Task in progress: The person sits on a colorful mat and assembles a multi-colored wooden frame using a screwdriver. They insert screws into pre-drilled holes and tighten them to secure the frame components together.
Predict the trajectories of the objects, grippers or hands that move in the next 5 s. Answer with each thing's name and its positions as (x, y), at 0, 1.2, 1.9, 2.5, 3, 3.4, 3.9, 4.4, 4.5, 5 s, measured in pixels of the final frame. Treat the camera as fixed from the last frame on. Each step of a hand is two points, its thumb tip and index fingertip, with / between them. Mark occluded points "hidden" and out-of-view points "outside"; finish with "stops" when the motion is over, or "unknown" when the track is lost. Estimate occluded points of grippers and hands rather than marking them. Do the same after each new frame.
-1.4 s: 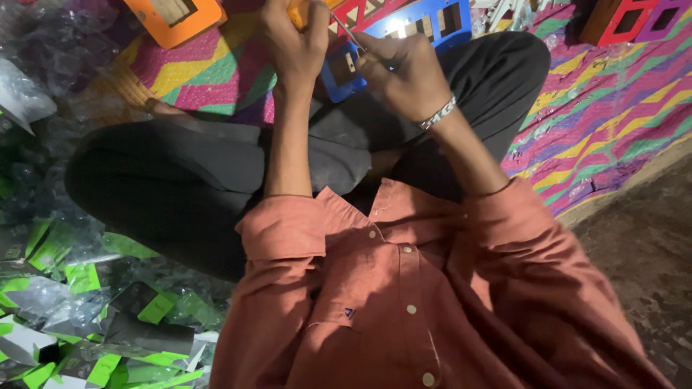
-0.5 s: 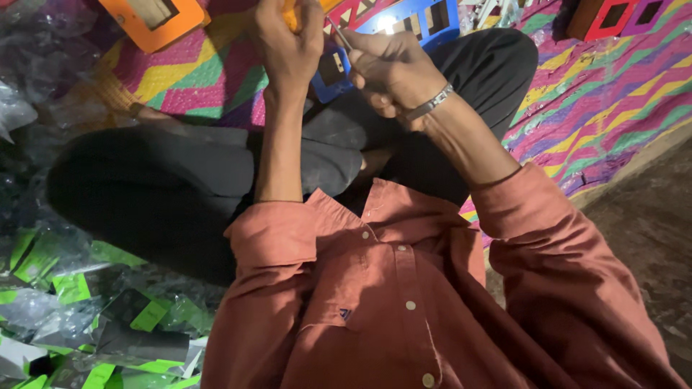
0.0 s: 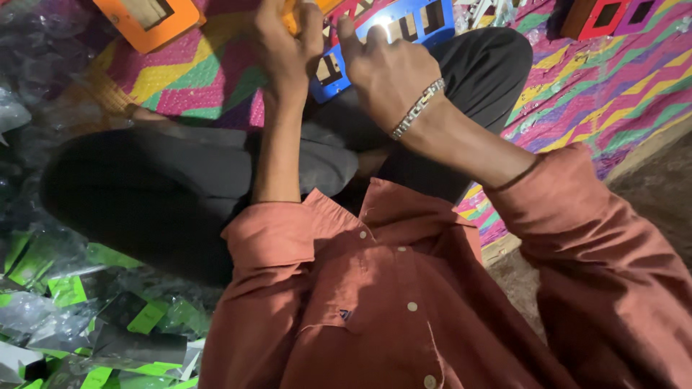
screwdriver with yellow handle: (346, 39) (330, 47) (341, 55) (340, 25) (331, 36) (335, 32) (333, 31) (333, 30) (334, 36) (337, 40)
left hand: outside/(297, 1) outside (293, 3)/outside outside outside outside outside outside outside outside
right hand: (367, 67)/(351, 19) (342, 76)/(334, 35) (354, 54)/(331, 44) (361, 49)/(337, 20) (342, 61)/(335, 28) (348, 54)/(340, 24) (345, 55)/(337, 25) (350, 64)/(329, 15) (353, 66)/(329, 24) (348, 53)/(325, 35)

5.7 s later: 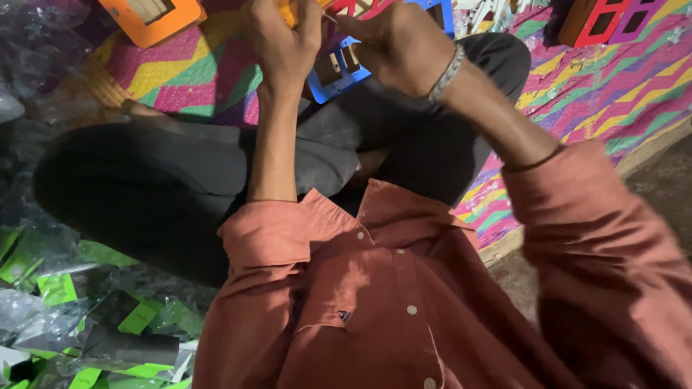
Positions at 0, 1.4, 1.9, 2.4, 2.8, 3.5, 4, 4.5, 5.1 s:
screwdriver with yellow handle: (337, 23) (355, 30) outside outside (339, 24) (336, 33) (348, 40) (339, 30) (343, 38)
long wooden box with red faceplate: (348, 5) (333, 21) outside outside outside stops
left hand: outside outside/(296, 11) outside outside outside outside outside stops
right hand: (359, 55)/(331, 19) (358, 58)/(349, 46) (316, 5)/(325, 3) (316, 22)/(324, 5) (345, 59)/(340, 12) (346, 63)/(337, 26) (353, 54)/(354, 63) (359, 79)/(347, 21) (355, 55)/(325, 29)

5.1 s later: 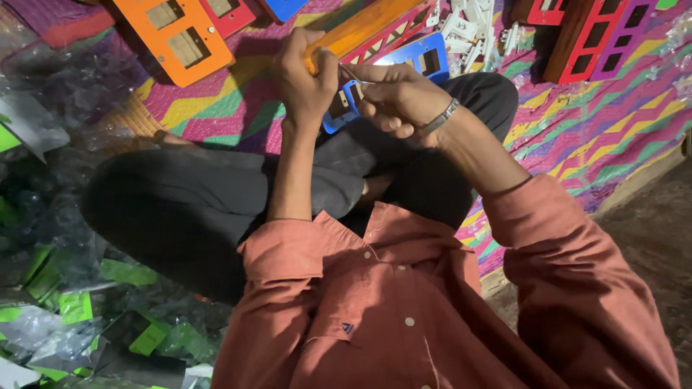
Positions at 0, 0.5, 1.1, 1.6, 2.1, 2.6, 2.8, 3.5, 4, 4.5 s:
screwdriver with yellow handle: (356, 80) (352, 76) (363, 88) (368, 90) (376, 90) (336, 51) (328, 58) (324, 64) (321, 49) (313, 52)
long wooden box with red faceplate: (369, 30) (369, 33) (368, 34) (372, 37) (373, 35) (376, 16) stops
left hand: (322, 48)/(318, 36) (322, 48)/(318, 36) (320, 48)/(317, 35) (323, 50)/(320, 37) (323, 49)/(320, 36) (318, 47)/(316, 36) (316, 47)/(312, 35) (310, 38)/(310, 39) (305, 39)/(309, 35) (305, 36)/(306, 31)
right hand: (366, 94)/(341, 73) (366, 102)/(343, 66) (373, 88)/(358, 92) (376, 86)/(362, 93) (365, 90)/(367, 86) (336, 66)/(344, 59) (332, 76)/(342, 66) (328, 72)/(336, 62) (327, 66)/(334, 52) (325, 66)/(327, 49)

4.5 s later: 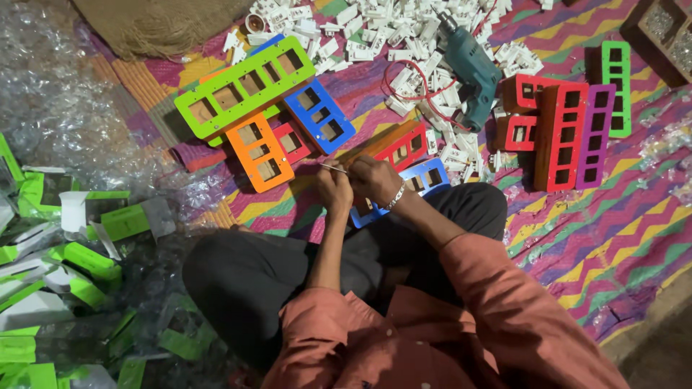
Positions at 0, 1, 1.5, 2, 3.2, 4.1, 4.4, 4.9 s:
screwdriver with yellow handle: (343, 171) (370, 188) (371, 192) (375, 195) (376, 191) (377, 188) (378, 191) (377, 194)
left hand: (339, 163)/(340, 160) (346, 163)/(346, 164) (348, 164)/(347, 166) stops
right hand: (350, 179)/(352, 169) (382, 199)/(376, 188) (381, 200)/(373, 193) (384, 197)/(373, 198) (384, 198)/(378, 196) (390, 199)/(383, 190) (382, 196)/(373, 190) (380, 202)/(370, 195)

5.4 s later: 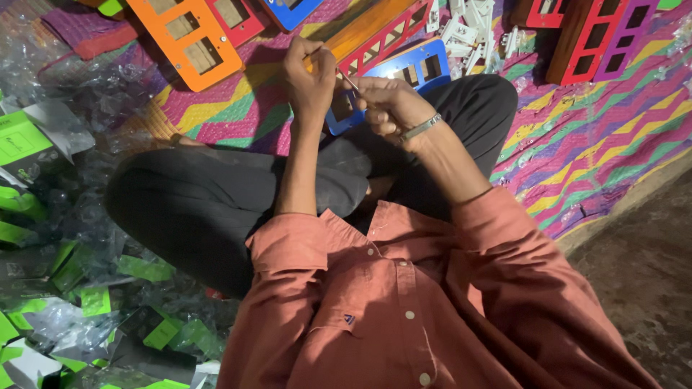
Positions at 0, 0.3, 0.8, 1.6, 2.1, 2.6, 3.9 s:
screwdriver with yellow handle: (357, 90) (356, 87) (363, 95) (353, 85) (382, 151) (377, 104) (365, 92)
right hand: (364, 93)/(347, 87) (365, 92)/(354, 83) (363, 89)/(347, 94) (356, 93)/(346, 95) (377, 130)/(369, 110) (372, 130)/(382, 99) (376, 109)/(374, 92)

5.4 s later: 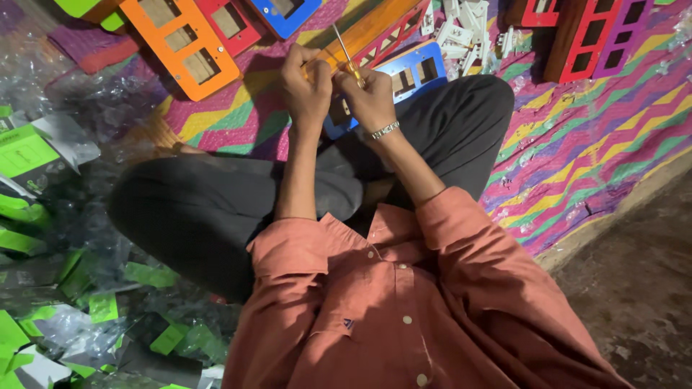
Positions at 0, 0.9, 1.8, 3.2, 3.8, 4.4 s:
screwdriver with yellow handle: (350, 63) (334, 89) (327, 73) (540, 170) (407, 98) (386, 66)
long wooden box with red faceplate: (371, 37) (370, 40) (371, 34) (368, 43) (322, 87) (317, 69)
left hand: (320, 61)/(316, 56) (315, 60)/(315, 55) (313, 60)/(315, 55) (340, 72)/(319, 47) (308, 109)/(309, 68) (360, 59)/(362, 19)
right hand: (341, 74)/(335, 82) (338, 96)/(343, 86) (335, 84)/(343, 75) (557, 149)/(547, 149) (407, 108)/(410, 87) (394, 78)/(388, 68)

